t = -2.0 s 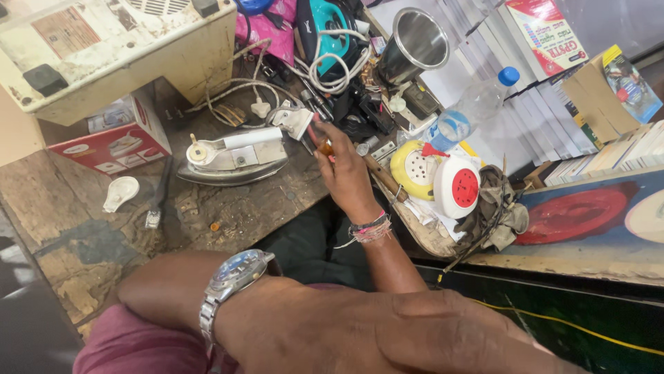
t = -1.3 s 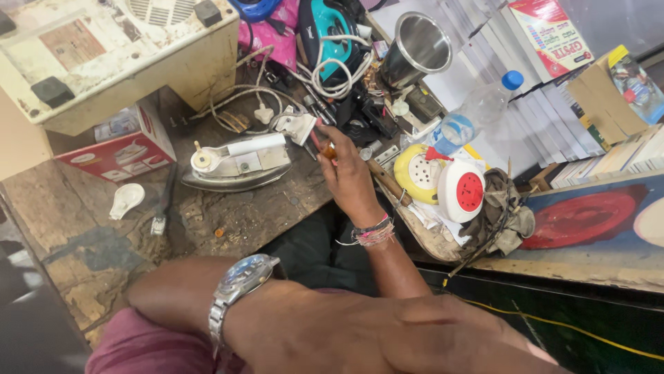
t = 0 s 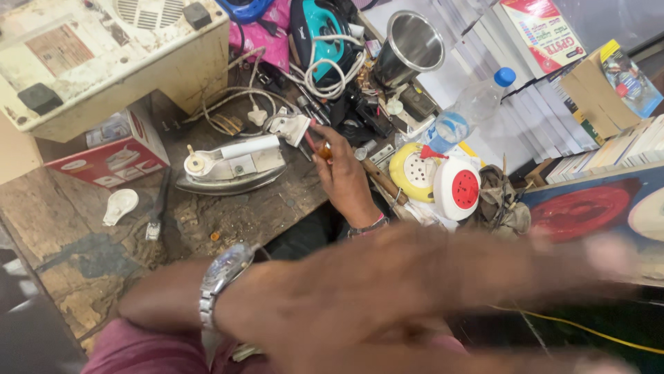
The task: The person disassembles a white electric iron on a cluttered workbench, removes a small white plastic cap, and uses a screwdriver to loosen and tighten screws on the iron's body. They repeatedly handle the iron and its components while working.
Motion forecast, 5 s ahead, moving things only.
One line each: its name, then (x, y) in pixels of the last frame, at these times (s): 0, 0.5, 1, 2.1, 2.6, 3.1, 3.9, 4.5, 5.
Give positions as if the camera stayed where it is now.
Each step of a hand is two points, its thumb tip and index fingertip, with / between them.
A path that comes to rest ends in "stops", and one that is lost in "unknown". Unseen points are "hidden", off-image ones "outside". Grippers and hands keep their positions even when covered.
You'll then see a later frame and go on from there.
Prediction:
white electric iron: (230, 166) (230, 166) (230, 166) (258, 160) (246, 168) (255, 191) (254, 170) (254, 170) (255, 176)
orange-handled screwdriver: (323, 151) (325, 149) (321, 150) (318, 151) (344, 138) (289, 138) (245, 88) (238, 82) (232, 97)
left hand: outside (505, 373)/(597, 358) outside/(546, 348) (255, 158)/(247, 117) (230, 169)/(230, 157) (236, 189)/(242, 171) (241, 142)/(255, 134) (239, 142)/(252, 137) (235, 149)/(239, 144)
right hand: (315, 158)/(319, 126) (317, 155)/(323, 124) (314, 156)/(321, 126) (309, 159)/(318, 126) (335, 141)/(348, 104) (280, 149)/(283, 109) (237, 95)/(242, 68) (234, 90)/(234, 76) (217, 111)/(212, 84)

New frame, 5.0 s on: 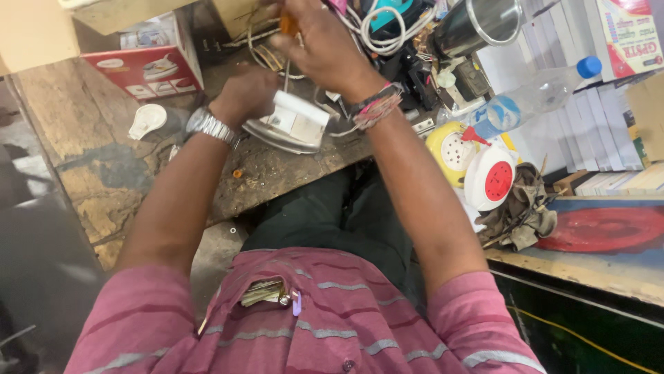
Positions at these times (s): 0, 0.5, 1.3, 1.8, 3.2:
white electric iron: (287, 123) (281, 124) (284, 124) (265, 130) (280, 124)
orange-handled screwdriver: (288, 28) (292, 51) hidden hidden (239, 70)
left hand: (271, 90)/(275, 85) (278, 104)/(278, 96) (267, 108)/(262, 103) (270, 103)/(274, 72) (266, 100)/(267, 94)
right hand: (270, 40)/(270, 7) (292, 24)/(286, 39) (237, 54)/(227, 53) (216, 38)/(224, 41) (470, 325)/(550, 296)

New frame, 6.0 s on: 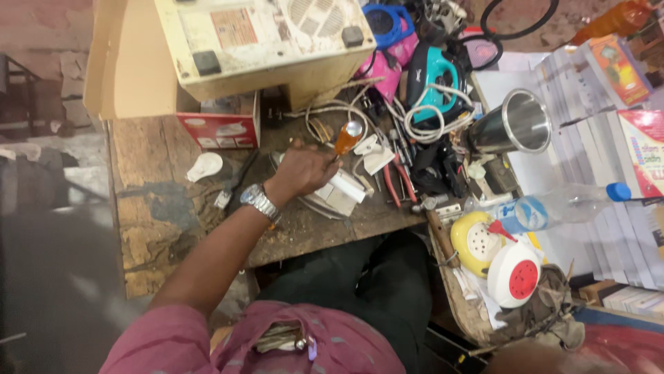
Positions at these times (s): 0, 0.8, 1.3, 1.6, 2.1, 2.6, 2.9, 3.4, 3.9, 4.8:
orange-handled screwdriver: (345, 140) (338, 135) (335, 138) (333, 151) (339, 147) (349, 141) (350, 135) (349, 134) stops
small round cap with brass pin: hidden hidden hidden hidden hidden (295, 153) (297, 152) (287, 135) (289, 140) (293, 152)
left hand: (338, 165)/(332, 161) (333, 163)/(320, 168) (336, 161)/(329, 158) (335, 165)/(329, 159) (330, 153)/(333, 144) (289, 141)/(285, 125) (292, 144)/(288, 132) (277, 131)/(276, 137) (279, 136)/(278, 139) (287, 153)/(279, 154)
right hand: outside/(587, 356) (327, 138)/(350, 118) (324, 141)/(329, 117) (321, 128)/(315, 110) (328, 130)/(334, 104) (346, 124)/(363, 110) (341, 139)/(355, 113) (339, 138)/(355, 115) (342, 136)/(356, 114) (342, 132)/(357, 109)

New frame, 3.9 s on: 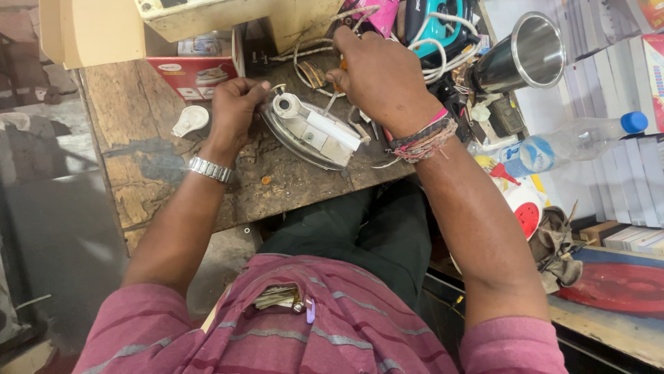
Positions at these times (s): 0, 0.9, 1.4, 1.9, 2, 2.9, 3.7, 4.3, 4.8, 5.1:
white electric iron: (311, 131) (311, 131) (315, 131) (314, 132) (314, 132) (314, 132) (313, 132) (319, 139) (321, 139) (325, 138)
orange-handled screwdriver: (341, 73) (341, 70) (340, 70) (338, 70) (338, 70) (339, 76) (336, 85) (333, 75) (338, 76) (339, 80)
small round cap with brass pin: (278, 88) (283, 102) (284, 102) (284, 102) (286, 104) (285, 105) (281, 105) hidden hidden hidden
left hand: (267, 85)/(266, 89) (277, 103)/(269, 105) (281, 113)/(281, 102) (281, 111)/(282, 94) (281, 111)/(283, 95) (281, 109)/(282, 103) (282, 110)/(281, 83) (330, 99)/(328, 92) (342, 99)/(338, 93) (320, 109)/(314, 93)
right hand: (333, 77)/(346, 51) (332, 73)/(347, 45) (332, 74)/(344, 44) (329, 75)/(342, 45) (330, 75)/(344, 47) (331, 73)/(346, 48) (326, 75)/(347, 50) (335, 76)/(322, 48) (331, 76)/(342, 50) (340, 77)/(336, 68)

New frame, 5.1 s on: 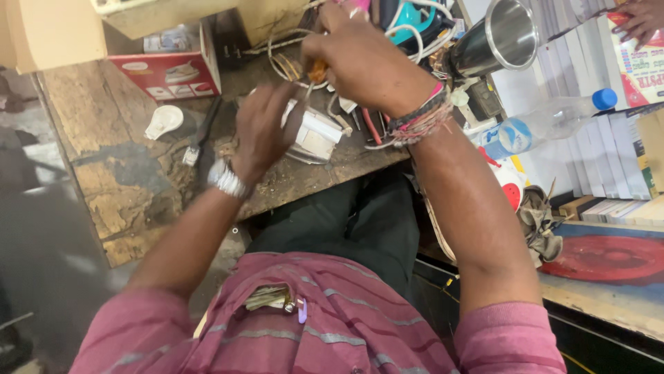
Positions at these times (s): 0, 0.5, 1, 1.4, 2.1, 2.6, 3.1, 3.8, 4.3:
white electric iron: (306, 133) (291, 129) (290, 127) (286, 128) (277, 122) stops
orange-handled screwdriver: (316, 73) (377, 86) (383, 108) (392, 96) stops
left hand: (299, 103)/(292, 87) (284, 141)/(289, 128) (286, 135)/(279, 133) stops
right hand: (317, 69)/(312, 60) (392, 93)/(392, 77) (391, 120)/(397, 107) (390, 105)/(465, 86) (282, 99)/(313, 58) (290, 95)/(322, 59) (296, 94)/(324, 62) (296, 93)/(316, 62) (296, 93)/(303, 72)

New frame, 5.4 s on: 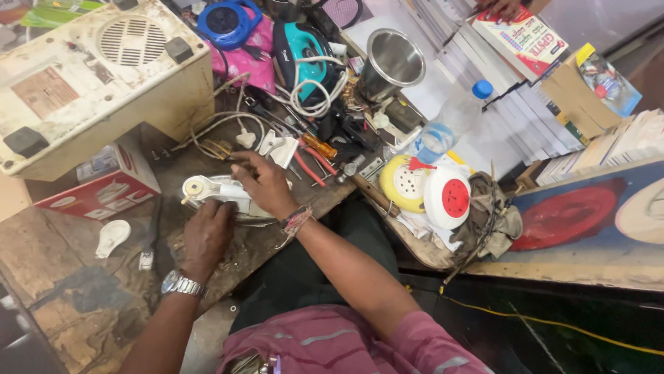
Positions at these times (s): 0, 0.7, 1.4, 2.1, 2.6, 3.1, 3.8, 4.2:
right hand: (233, 166)/(232, 152) (233, 169)/(232, 156) (234, 169)/(232, 160) (231, 172)/(237, 145) (228, 179)/(254, 132) (228, 178)/(249, 134) (237, 175)/(260, 130) (241, 170)/(264, 126)

